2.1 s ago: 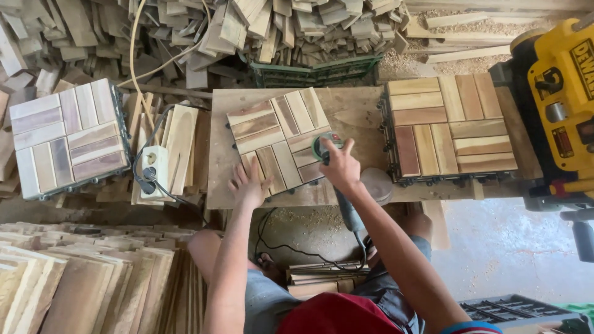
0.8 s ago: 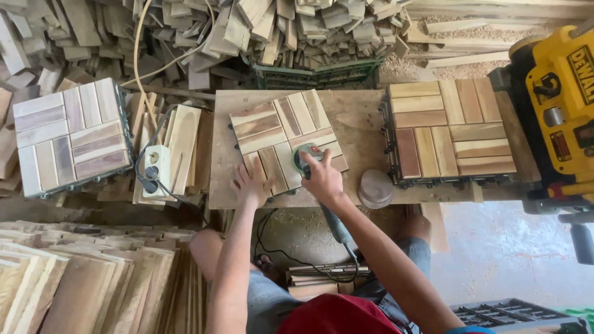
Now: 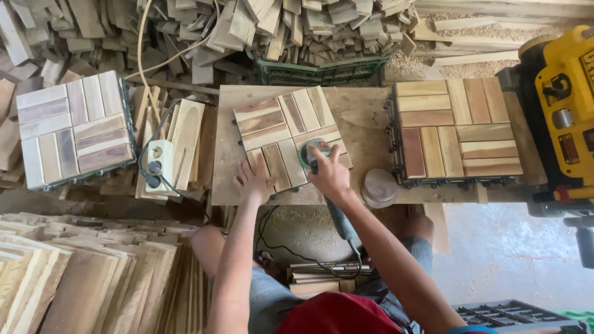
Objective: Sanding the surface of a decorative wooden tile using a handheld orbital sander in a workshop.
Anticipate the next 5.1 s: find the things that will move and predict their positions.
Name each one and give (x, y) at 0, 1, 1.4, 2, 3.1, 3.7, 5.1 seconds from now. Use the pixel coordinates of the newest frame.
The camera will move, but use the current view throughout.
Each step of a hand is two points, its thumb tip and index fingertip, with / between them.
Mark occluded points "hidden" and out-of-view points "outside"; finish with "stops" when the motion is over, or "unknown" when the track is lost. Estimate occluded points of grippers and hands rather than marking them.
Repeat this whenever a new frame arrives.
blue-grey corded sander with green pad: (332, 190) (318, 186) (341, 174) (343, 166) (323, 170) (350, 160) (332, 167)
right hand: (313, 176)/(311, 151) (298, 175)/(295, 147) (324, 157)/(323, 133) (328, 149)/(332, 125) (305, 156)/(303, 130) (337, 141)/(341, 117) (316, 152)/(316, 127)

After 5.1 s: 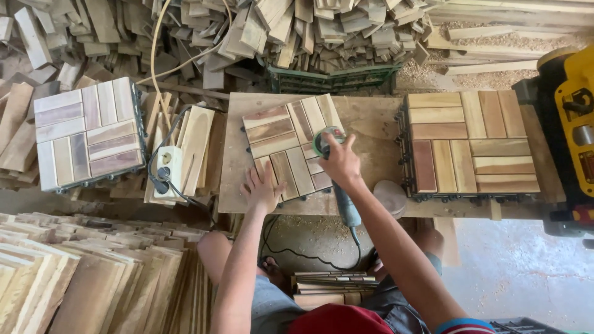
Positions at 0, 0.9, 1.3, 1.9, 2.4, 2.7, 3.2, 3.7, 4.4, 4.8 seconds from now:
blue-grey corded sander with green pad: (341, 178) (345, 176) (337, 179) (344, 178) (338, 178) (357, 174) (338, 178) (341, 177) (349, 176) (351, 175)
right hand: (324, 162)/(325, 137) (329, 159)/(331, 134) (318, 164)/(316, 139) (327, 162)/(328, 136) (321, 163)/(319, 138) (339, 157)/(342, 132) (321, 163)/(320, 138) (323, 163)/(321, 138) (334, 159)/(337, 134) (336, 158)/(337, 133)

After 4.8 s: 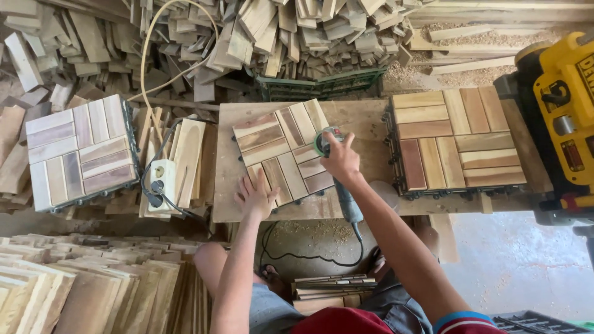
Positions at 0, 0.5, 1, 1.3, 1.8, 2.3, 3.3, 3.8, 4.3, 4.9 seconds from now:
blue-grey corded sander with green pad: (342, 176) (336, 179) (335, 178) (348, 172) (320, 183) (345, 175) (333, 178) (343, 179) (347, 177) (350, 173)
right hand: (326, 161)/(325, 137) (320, 164)/(320, 140) (318, 165)/(316, 140) (333, 155)/(336, 131) (300, 172)/(295, 146) (329, 159)/(329, 135) (314, 165)/(312, 140) (325, 164)/(326, 139) (331, 161)/(333, 136) (336, 156)/(338, 132)

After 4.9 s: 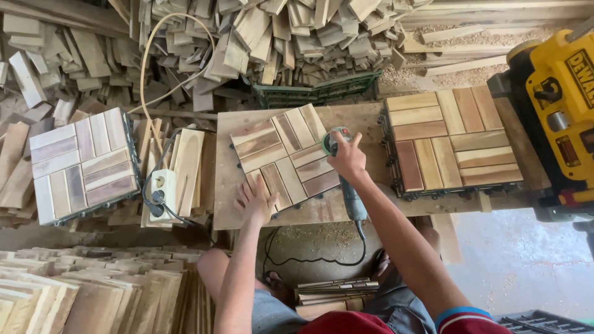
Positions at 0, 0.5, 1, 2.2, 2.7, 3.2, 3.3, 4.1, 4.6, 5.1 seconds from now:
blue-grey corded sander with green pad: (347, 175) (331, 181) (338, 174) (323, 182) (330, 178) (334, 177) (326, 182) (338, 177) (320, 186) (339, 175)
left hand: (278, 191)/(258, 176) (277, 192)/(258, 176) (278, 191)/(258, 176) (277, 191)/(258, 175) (278, 191)/(258, 175) (277, 190)/(257, 175) (277, 191)/(258, 175) (277, 191)/(258, 174) (276, 191)/(257, 175) (332, 192)/(320, 181)
right hand: (332, 159)/(333, 136) (314, 168)/(311, 144) (321, 159)/(321, 135) (304, 171)/(300, 145) (312, 166)/(308, 141) (317, 163)/(316, 138) (308, 168)/(304, 143) (322, 163)/(321, 139) (302, 173)/(299, 149) (324, 159)/(325, 135)

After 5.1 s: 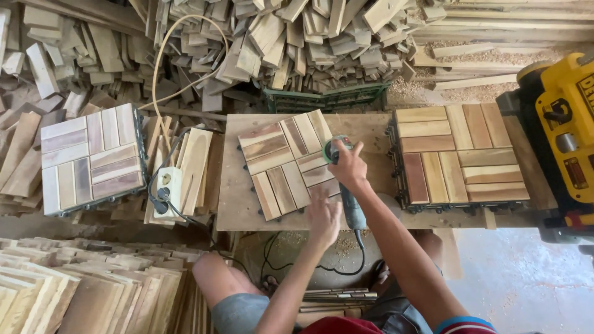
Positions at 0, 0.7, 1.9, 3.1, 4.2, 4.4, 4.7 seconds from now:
blue-grey corded sander with green pad: (347, 184) (329, 191) (338, 186) (326, 200) (368, 164) (370, 180) (332, 199)
left hand: (340, 201)/(328, 189) (354, 212)/(341, 207) (359, 220)/(352, 212) (348, 228)/(342, 226) (389, 192)/(379, 188) (389, 208)/(381, 208) (359, 223)/(356, 222)
right hand: (332, 167)/(335, 143) (310, 175)/(309, 151) (319, 171)/(324, 147) (308, 203)/(330, 164) (356, 160)/(378, 129) (358, 177)/(379, 148) (317, 203)/(331, 167)

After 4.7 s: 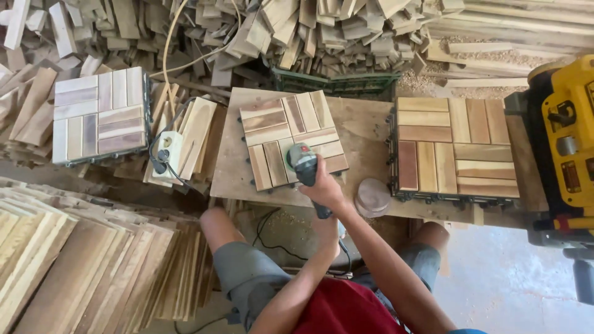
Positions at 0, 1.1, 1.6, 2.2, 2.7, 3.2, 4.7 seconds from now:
blue-grey corded sander with green pad: (314, 186) (306, 182) (335, 172) (298, 176) (338, 177) (302, 183) (343, 183)
left hand: (338, 212)/(336, 211) (325, 205)/(321, 205) (355, 188)/(333, 184) (322, 190)/(299, 189) (358, 198)/(337, 190) (327, 201)/(304, 196) (353, 224)/(344, 187)
right hand: (298, 189)/(316, 155) (286, 174)/(290, 145) (323, 159)/(326, 134) (285, 169)/(280, 141) (328, 164)/(330, 139) (289, 176)/(286, 148) (335, 168)/(338, 143)

